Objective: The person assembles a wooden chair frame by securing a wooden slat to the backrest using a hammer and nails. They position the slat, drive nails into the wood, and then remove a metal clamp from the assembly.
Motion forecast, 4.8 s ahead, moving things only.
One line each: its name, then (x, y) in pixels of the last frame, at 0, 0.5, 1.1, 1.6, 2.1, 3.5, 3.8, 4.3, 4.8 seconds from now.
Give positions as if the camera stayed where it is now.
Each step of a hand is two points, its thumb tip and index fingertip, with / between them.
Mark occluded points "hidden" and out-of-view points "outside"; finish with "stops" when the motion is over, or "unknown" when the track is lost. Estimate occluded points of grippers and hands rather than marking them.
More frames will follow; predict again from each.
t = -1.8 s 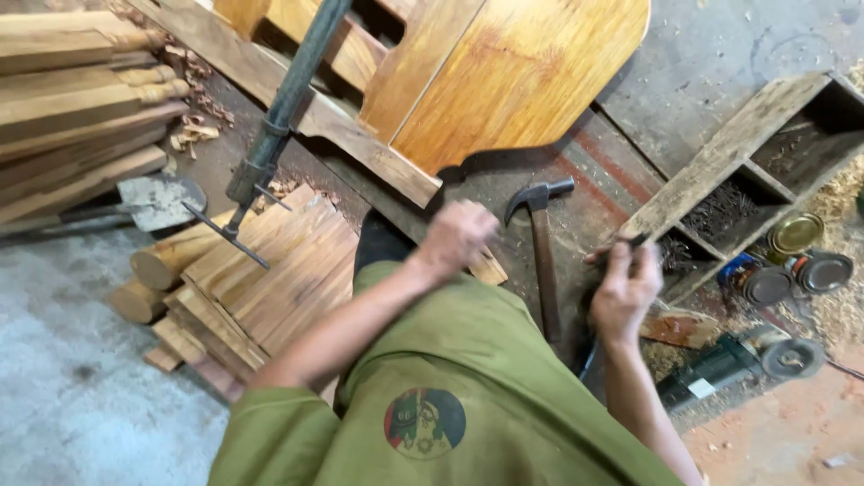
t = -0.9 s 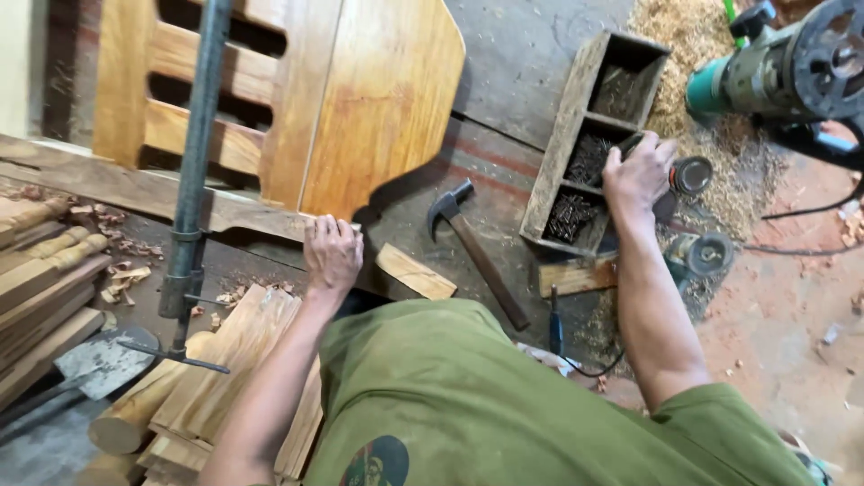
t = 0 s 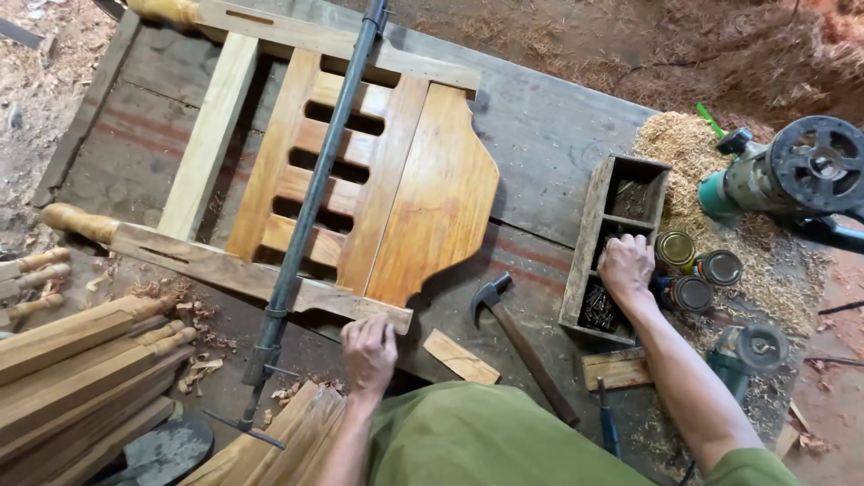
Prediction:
long metal pipe clamp: (328, 155) (328, 155) (328, 155) (328, 155) (373, 119) (290, 127) (285, 136) (281, 134) (277, 135)
left hand: (391, 325)/(387, 318) (289, 320)/(242, 317) (305, 318)/(245, 317) (312, 323)/(245, 316) (307, 318)/(250, 316) (289, 317)/(272, 315) stops
right hand: (610, 250)/(613, 254) (627, 249)/(627, 246) (511, 299)/(513, 302) (502, 310)/(495, 312) (519, 308)/(519, 313) stops

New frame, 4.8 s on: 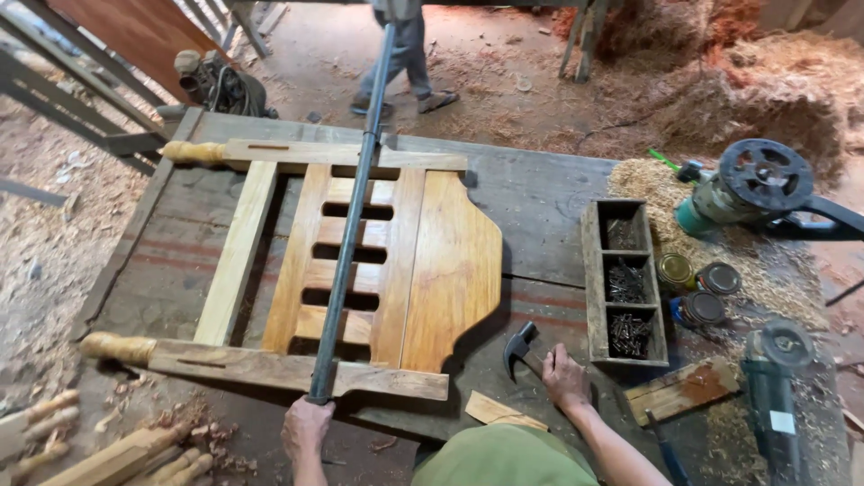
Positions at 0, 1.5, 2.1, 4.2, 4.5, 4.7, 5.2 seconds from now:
long metal pipe clamp: (355, 211) (333, 309) (332, 317) (325, 282) (320, 242) (313, 252) (296, 267)
left hand: (332, 403)/(319, 407) (332, 409)/(321, 410) (331, 410)/(320, 411) outside outside outside outside
right hand: (548, 356)/(553, 358) (420, 360)/(424, 362) (444, 363)/(446, 366) (646, 292)/(643, 289) (507, 351)/(499, 337) outside outside

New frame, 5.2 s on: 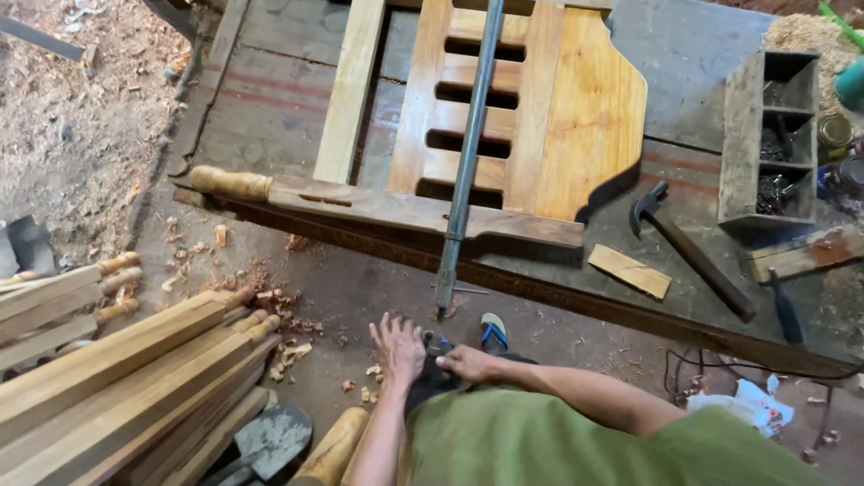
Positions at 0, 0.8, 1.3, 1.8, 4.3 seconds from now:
long metal pipe clamp: (482, 84) (475, 42) (481, 40) (484, 54) (502, 34)
left hand: (418, 329)/(412, 326) (416, 283)/(416, 284) (449, 295)/(474, 266) (445, 277)/(475, 259) (525, 8)/(513, 17)
right hand: (437, 363)/(447, 377) (425, 345)/(421, 352) (451, 342)/(442, 339) (413, 348)/(410, 344) (395, 255)/(437, 270)

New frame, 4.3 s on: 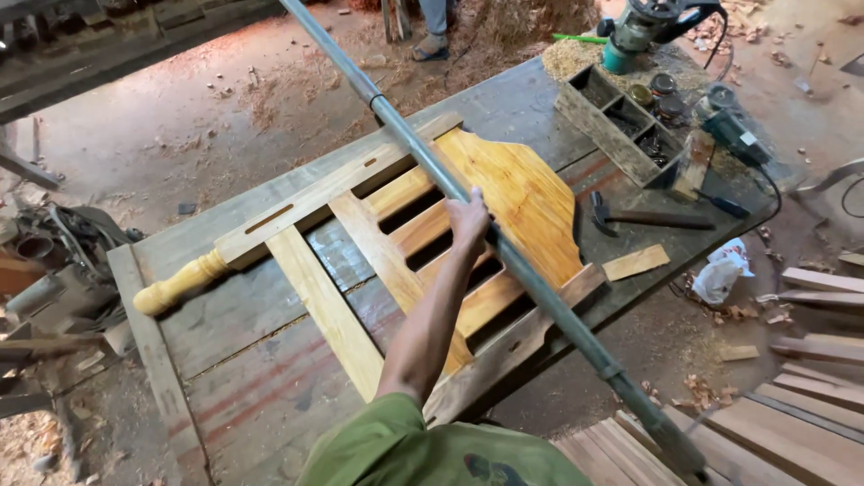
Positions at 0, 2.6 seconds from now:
long metal pipe clamp: (468, 212) outside
left hand: (477, 187)/(462, 195) outside
right hand: (611, 455)/(613, 422) outside

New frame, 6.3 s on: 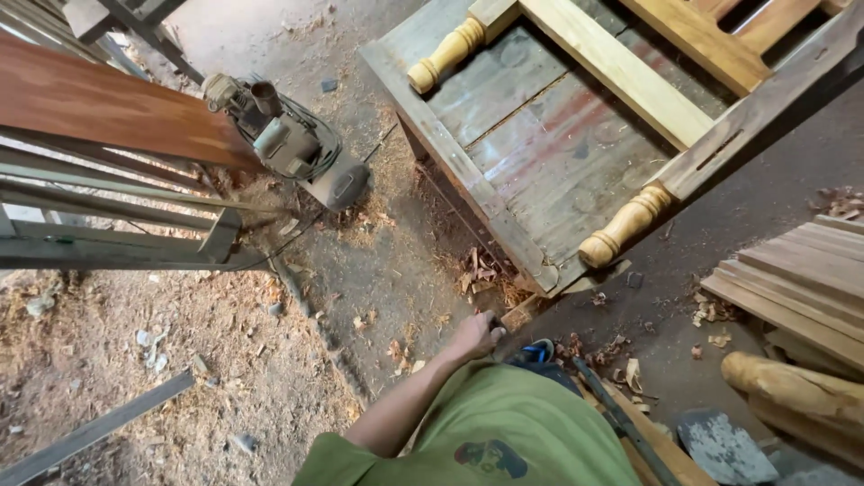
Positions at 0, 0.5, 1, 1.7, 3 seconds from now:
left hand: (504, 334)/(498, 328) (517, 330)/(512, 324) (573, 276)/(564, 282) (755, 190)/(746, 146) (824, 58)/(788, 24)

